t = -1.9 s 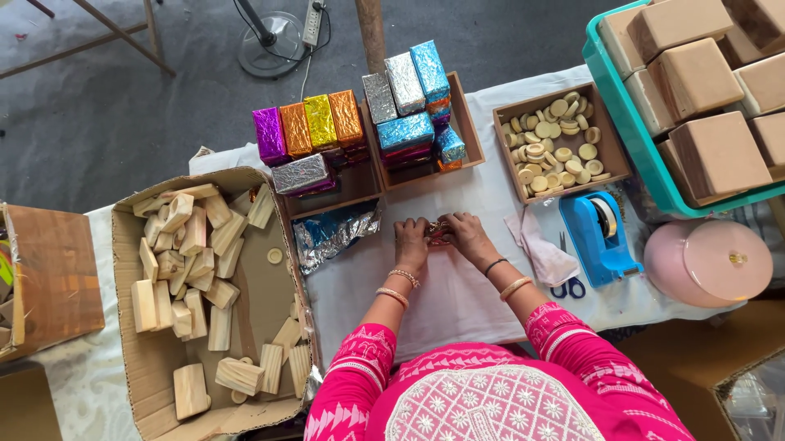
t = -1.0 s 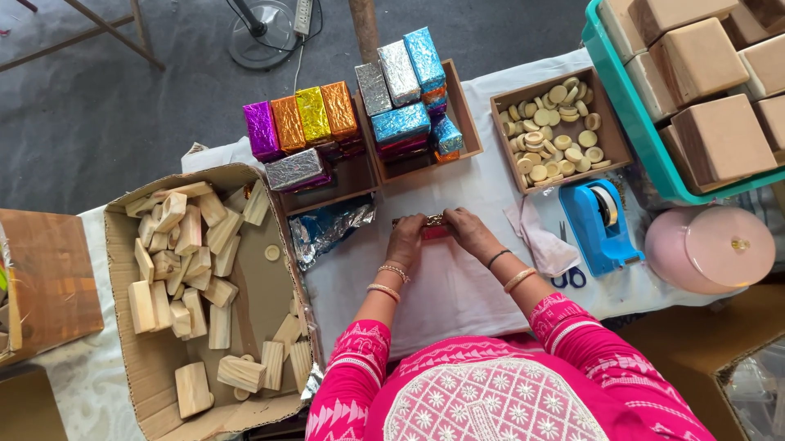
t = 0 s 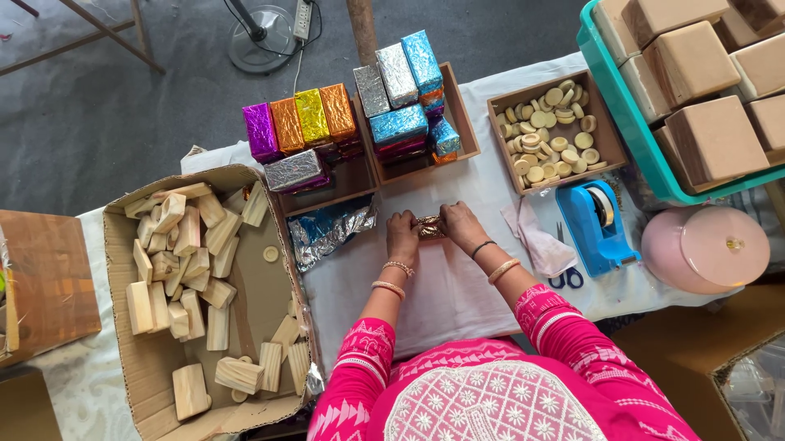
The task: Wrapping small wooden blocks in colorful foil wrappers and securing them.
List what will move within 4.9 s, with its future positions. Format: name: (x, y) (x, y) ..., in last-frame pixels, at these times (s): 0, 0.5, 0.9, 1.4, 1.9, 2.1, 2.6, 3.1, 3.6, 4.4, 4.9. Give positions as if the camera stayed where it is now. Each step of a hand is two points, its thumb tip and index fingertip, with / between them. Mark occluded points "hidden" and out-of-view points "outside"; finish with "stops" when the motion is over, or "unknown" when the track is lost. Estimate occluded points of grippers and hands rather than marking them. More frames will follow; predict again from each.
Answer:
left hand: (421, 227)/(413, 222) (417, 225)/(409, 222) (410, 241)/(414, 228) (435, 255)/(433, 224) (430, 256)/(433, 224) (430, 257)/(434, 223) (429, 255)/(434, 219) (428, 253)/(436, 216) (429, 255)/(436, 215) (430, 253)/(438, 215) (431, 257)/(439, 225)
right hand: (441, 221)/(445, 219) (451, 212)/(449, 208) (449, 216)/(447, 211) (448, 219)/(450, 211) (455, 220)/(457, 209) (460, 220)/(462, 207) (583, 251)/(585, 248) (614, 242)/(617, 242) (622, 252)/(626, 248) (532, 261)/(534, 258) (436, 224)/(437, 220)

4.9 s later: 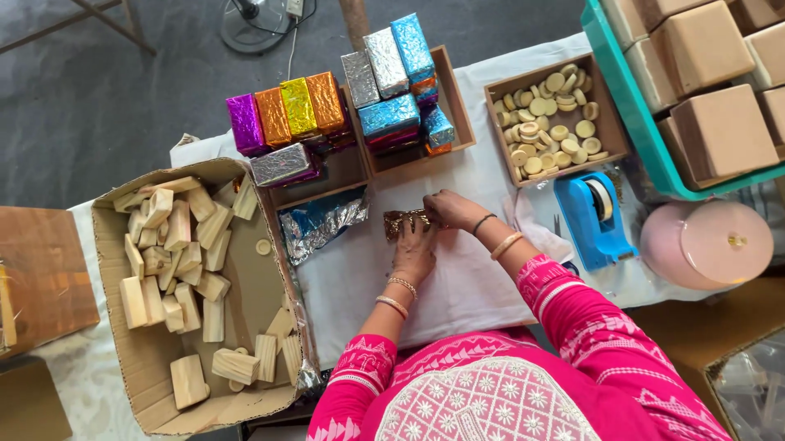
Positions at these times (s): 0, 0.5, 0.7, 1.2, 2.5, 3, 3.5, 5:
block in copper-brown foil wrapper: (411, 222) (413, 224) (413, 222) (417, 222) (423, 217) (426, 216) (427, 218) (432, 238)
left hand: (428, 251)/(435, 218) (427, 250)/(435, 216) (425, 249)/(437, 219) (425, 253)/(437, 215) (402, 241)/(403, 218) (405, 241)/(406, 216) (402, 234)/(398, 209) (423, 249)/(412, 241)
right hand: (433, 217)/(433, 213) (428, 214)/(428, 209) (427, 208)/(422, 190) (437, 203)/(434, 203) (632, 251)/(648, 243) (635, 241)/(636, 232) (647, 243)/(662, 243) (432, 240)/(439, 228)

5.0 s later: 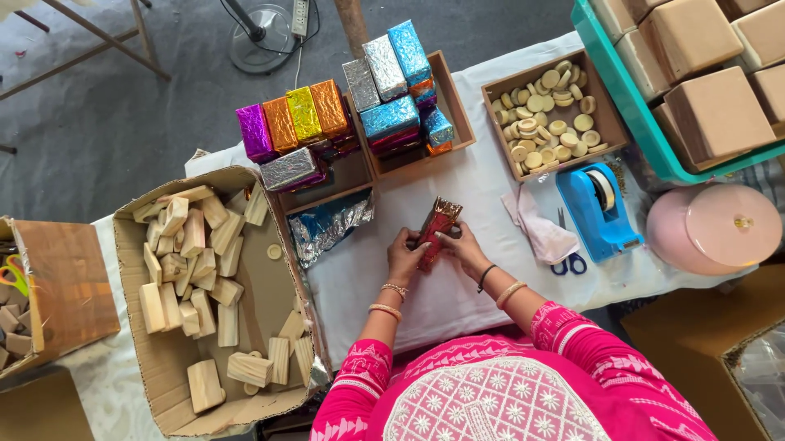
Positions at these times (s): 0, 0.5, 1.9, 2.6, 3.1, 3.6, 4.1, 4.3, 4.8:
left hand: (429, 243)/(418, 236) (437, 233)/(419, 205) (420, 211)/(406, 206) (426, 223)/(425, 215) (424, 223)/(421, 217) (425, 233)/(426, 216) (425, 234)/(428, 217) (426, 235)/(428, 218) (427, 232)/(420, 223)
right hand: (437, 233)/(444, 222) (438, 227)/(439, 203) (436, 213)/(435, 199) (432, 216)/(431, 200) (432, 220)/(430, 202) (438, 209)/(433, 195) (429, 208)/(426, 206) (432, 217)/(428, 212) (444, 232)/(428, 220)

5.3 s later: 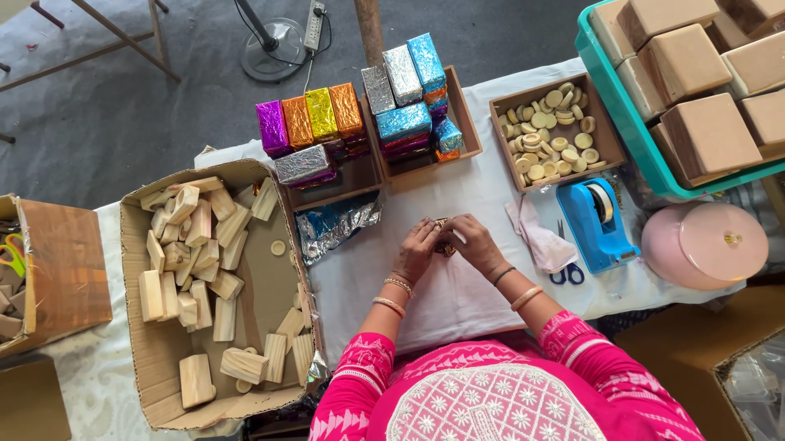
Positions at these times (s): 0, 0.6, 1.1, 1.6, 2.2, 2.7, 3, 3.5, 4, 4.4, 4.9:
left hand: (433, 239)/(438, 226) (437, 241)/(441, 229) (435, 242)/(440, 230) (437, 242)/(441, 230) (437, 243)/(442, 231) (436, 242)/(442, 228) (434, 242)/(440, 227) (434, 239)/(437, 230) (434, 238)/(436, 233) (435, 237)/(434, 233) (445, 237)/(441, 206)
right hand: (449, 236)/(446, 227) (634, 242)/(641, 235) (625, 243)/(627, 240) (637, 247)/(639, 244) (637, 258)/(642, 257) (578, 279)/(582, 279) (475, 234)/(479, 236) (440, 222)/(446, 224) (439, 228)/(449, 221) (446, 232)/(448, 217) (452, 239)/(453, 221)

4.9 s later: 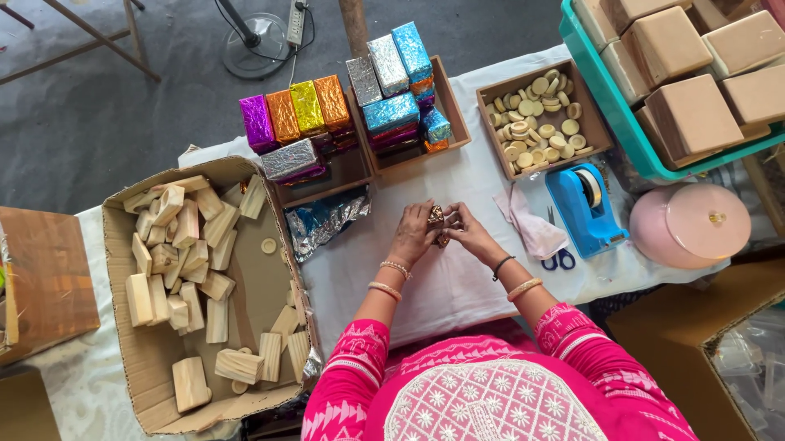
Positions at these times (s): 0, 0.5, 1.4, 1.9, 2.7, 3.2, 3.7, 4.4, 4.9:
left hand: (437, 231)/(433, 200) (417, 219)/(408, 211) (429, 209)/(428, 197) (422, 198)/(425, 186) (429, 225)/(431, 216) (432, 238)/(434, 232) (432, 233)/(434, 227) stops
right hand: (444, 232)/(444, 215) (445, 242)/(443, 234) (435, 219)/(436, 195) (438, 222)/(438, 199) (455, 219)/(447, 201) (451, 220)/(449, 214) (454, 217)/(453, 210) (456, 216)/(453, 213) (453, 207)/(449, 211)

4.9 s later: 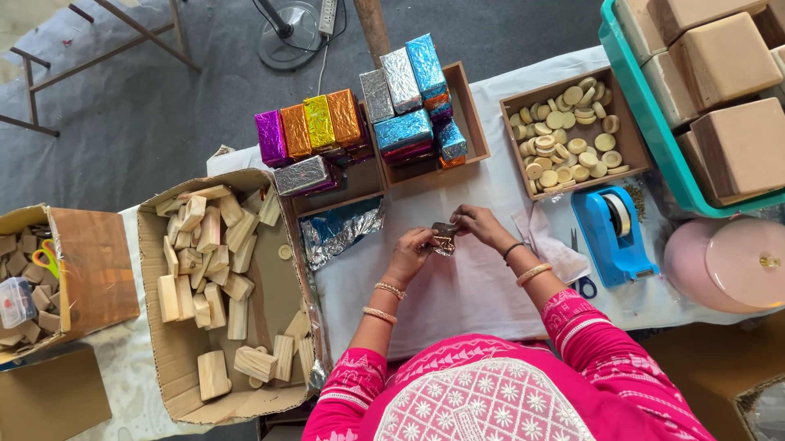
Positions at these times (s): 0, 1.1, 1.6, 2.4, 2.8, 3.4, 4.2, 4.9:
block in copper-brown foil wrapper: (443, 239) (442, 243) (442, 230) (442, 219) (441, 217) (434, 218) stops
left hand: (434, 247)/(434, 239) (433, 251)/(434, 244) (432, 238)/(436, 229) (434, 226)/(430, 209) (437, 221)/(435, 211) (429, 206)/(430, 198) (424, 224)/(421, 221) (436, 236)/(432, 223)
right hand: (456, 216)/(453, 220) (448, 216)/(447, 211) (485, 202)/(485, 200) (448, 220)/(447, 204) (447, 215)/(454, 201) (440, 223)/(439, 208) (436, 223)/(433, 207) (438, 214)/(432, 200)

